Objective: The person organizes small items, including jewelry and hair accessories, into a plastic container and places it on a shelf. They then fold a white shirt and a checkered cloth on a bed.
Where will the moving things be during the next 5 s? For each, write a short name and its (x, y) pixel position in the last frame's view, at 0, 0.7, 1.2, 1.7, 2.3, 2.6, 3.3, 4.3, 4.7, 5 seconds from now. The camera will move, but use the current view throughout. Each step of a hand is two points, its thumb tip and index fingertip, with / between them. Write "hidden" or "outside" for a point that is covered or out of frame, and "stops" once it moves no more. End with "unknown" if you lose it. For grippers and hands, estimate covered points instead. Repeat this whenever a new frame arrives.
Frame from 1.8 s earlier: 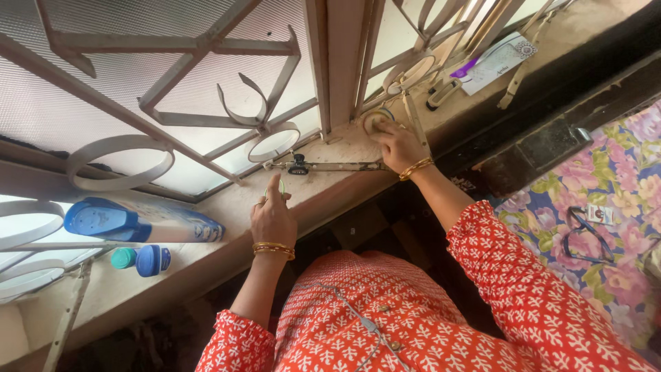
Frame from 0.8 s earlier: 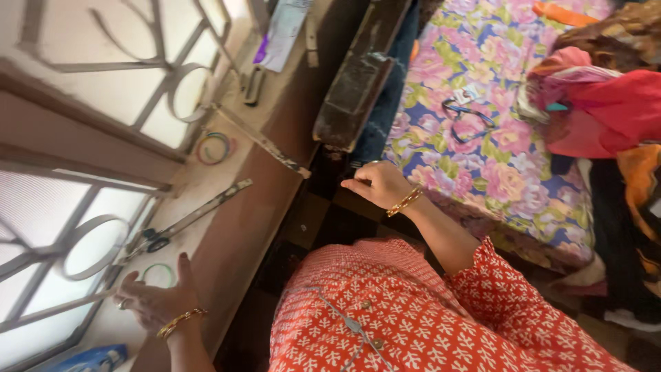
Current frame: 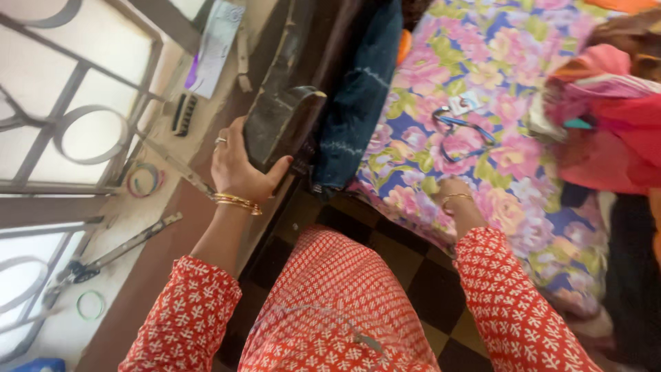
ID card on blue lanyard: (462, 132) (457, 113) (340, 249) (310, 219) (278, 204) (262, 198) (226, 158) stops
left hand: (286, 161)/(246, 119) (271, 158)/(221, 122) (321, 276)/(316, 226) (264, 289)/(261, 285) (254, 293)/(225, 263) (262, 324)/(214, 279) outside/(460, 324) outside outside outside
right hand: (429, 196)/(437, 184) (430, 173)/(432, 167) (326, 267)/(313, 255) (299, 267)/(294, 266) (245, 309)/(220, 279) outside/(297, 354) outside outside outside outside

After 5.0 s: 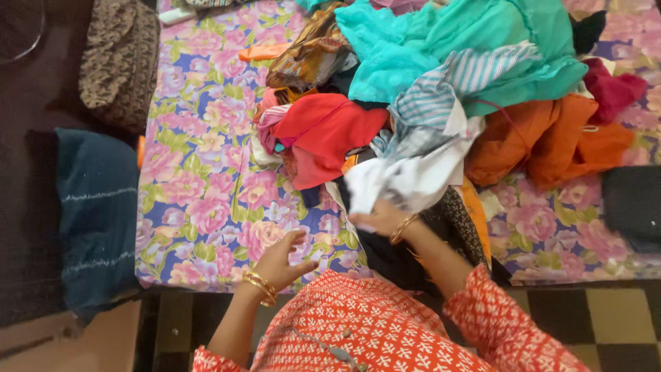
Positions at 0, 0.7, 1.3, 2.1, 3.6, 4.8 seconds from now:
white shirt: (408, 176) (257, 165) (217, 170) (150, 184) (177, 223) (207, 186)
blue and white checkered cloth: (434, 103) (287, 182) stops
left hand: (316, 265)/(301, 230) (196, 187)/(217, 173) (121, 166)/(123, 157) outside (128, 199)/(137, 158) (93, 172)/(105, 172)
right hand: (352, 218)/(358, 218) (334, 111)/(295, 108) (295, 145)/(294, 139) (245, 147)/(234, 160) (188, 208)/(176, 203) (239, 166)/(221, 149)

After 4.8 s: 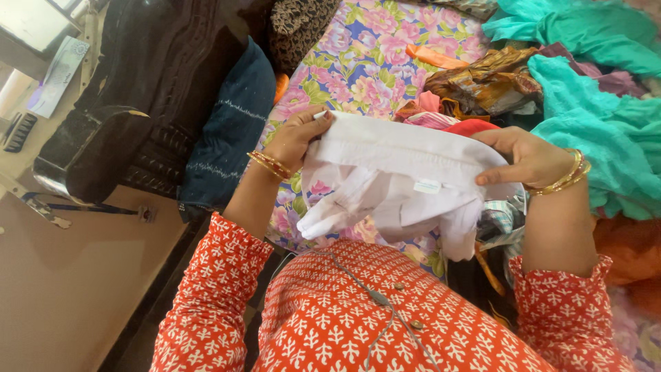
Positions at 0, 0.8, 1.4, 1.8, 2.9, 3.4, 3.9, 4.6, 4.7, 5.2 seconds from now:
white shirt: (398, 176) (381, 164) (385, 162) (340, 164) (363, 179) (367, 166) (380, 167) (393, 155) (391, 155) (379, 173)
left hand: (329, 116)/(336, 121) (294, 103)/(301, 106) (305, 123)/(308, 116) (294, 79)/(294, 88) (362, 167)/(360, 153) (354, 142)/(356, 148) (349, 174)/(352, 151) (331, 141)/(341, 142) (332, 140)/(341, 142) (378, 161)/(381, 154)
right hand: (480, 184)/(456, 155) (477, 165)/(466, 135) (482, 158)/(472, 136) (416, 200)/(409, 190) (392, 136)/(384, 134) (400, 124)/(390, 121) (429, 140)/(411, 121) (476, 97)/(459, 87) (475, 98)/(459, 89) (407, 156)/(398, 123)

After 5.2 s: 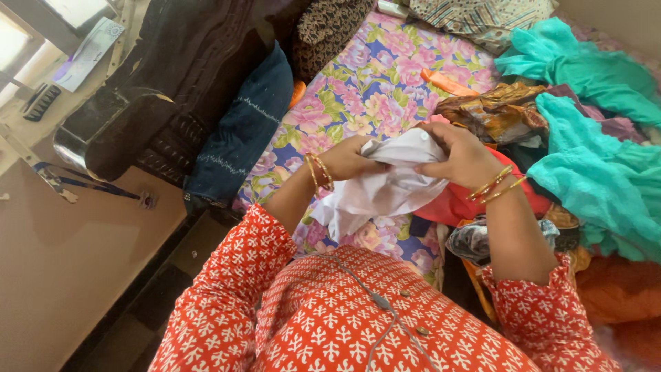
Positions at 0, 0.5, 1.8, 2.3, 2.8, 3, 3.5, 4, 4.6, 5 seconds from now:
white shirt: (387, 181) (379, 180) (352, 138) (395, 153) (347, 168) (372, 182) (369, 178) (339, 165) (421, 164) (396, 153)
left hand: (389, 169)/(392, 163) (392, 155)/(392, 137) (385, 135)/(385, 118) (349, 145)/(355, 140) (426, 156)/(413, 148) (475, 220)/(464, 218) (306, 121)/(309, 128) (386, 129)/(381, 121) (342, 153)/(341, 152) (320, 99)/(318, 86)
right hand: (418, 168)/(414, 135) (414, 155)/(416, 147) (372, 158)/(374, 151) (456, 82)/(450, 100) (370, 176)/(366, 170) (377, 173)/(372, 164) (465, 168)/(468, 150) (389, 149)/(397, 122) (517, 105)/(518, 99) (515, 136)/(512, 127)

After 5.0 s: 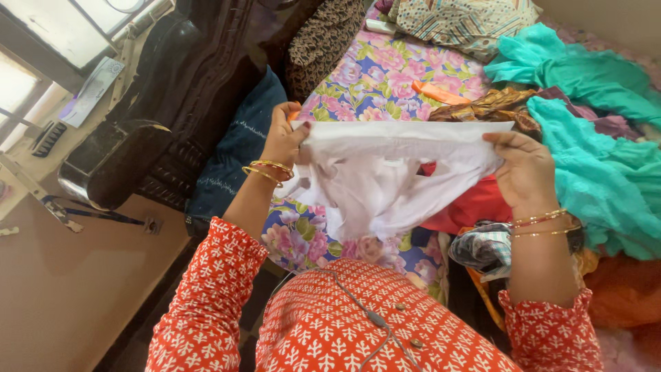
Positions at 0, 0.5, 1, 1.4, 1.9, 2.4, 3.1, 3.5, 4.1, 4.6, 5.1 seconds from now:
white shirt: (387, 170) (380, 187) (381, 176) (368, 175) (381, 148) (375, 165) (352, 137) (333, 137) (351, 156) (343, 180) (353, 150)
left hand: (310, 125)/(306, 113) (334, 163)/(325, 152) (337, 156)/(338, 146) (330, 149)/(325, 146) (385, 94)/(366, 88) (387, 110)/(408, 65) (367, 78)/(364, 58) (331, 69)/(329, 51) (289, 110)/(292, 92) (295, 215)/(299, 205) (301, 107)/(302, 98)
right hand: (500, 146)/(495, 137) (465, 163)/(475, 153) (464, 144)/(450, 141) (444, 138)/(437, 137) (415, 98)/(433, 95) (398, 117)/(416, 98) (409, 168)/(401, 151) (352, 191)/(356, 180) (431, 133)/(441, 133) (415, 238)/(420, 235) (433, 147)/(437, 140)

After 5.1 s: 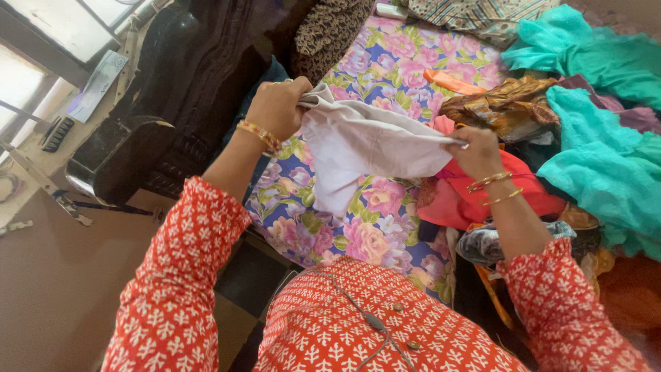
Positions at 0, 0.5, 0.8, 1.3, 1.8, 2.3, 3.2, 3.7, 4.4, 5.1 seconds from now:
white shirt: (362, 145) (347, 163) (339, 192) (343, 231) (346, 214) (334, 190) (340, 212) (346, 209) (347, 205) (352, 223)
left hand: (307, 102)/(308, 92) (271, 172)/(279, 164) (317, 269)/(321, 236) (293, 296)/(302, 285) (272, 236)/(279, 223) (262, 230)/(263, 220) (315, 220)/(320, 231) (319, 184)/(320, 192) (292, 235)/(266, 231) (286, 240)/(280, 232)
right hand: (445, 141)/(450, 133) (392, 225)/(389, 216) (327, 259)/(325, 253) (385, 229)/(389, 220) (401, 213)/(403, 211) (416, 236)/(419, 236) (420, 211)/(421, 214) (414, 210)/(417, 207) (401, 255)/(409, 256) (417, 283)/(422, 279)

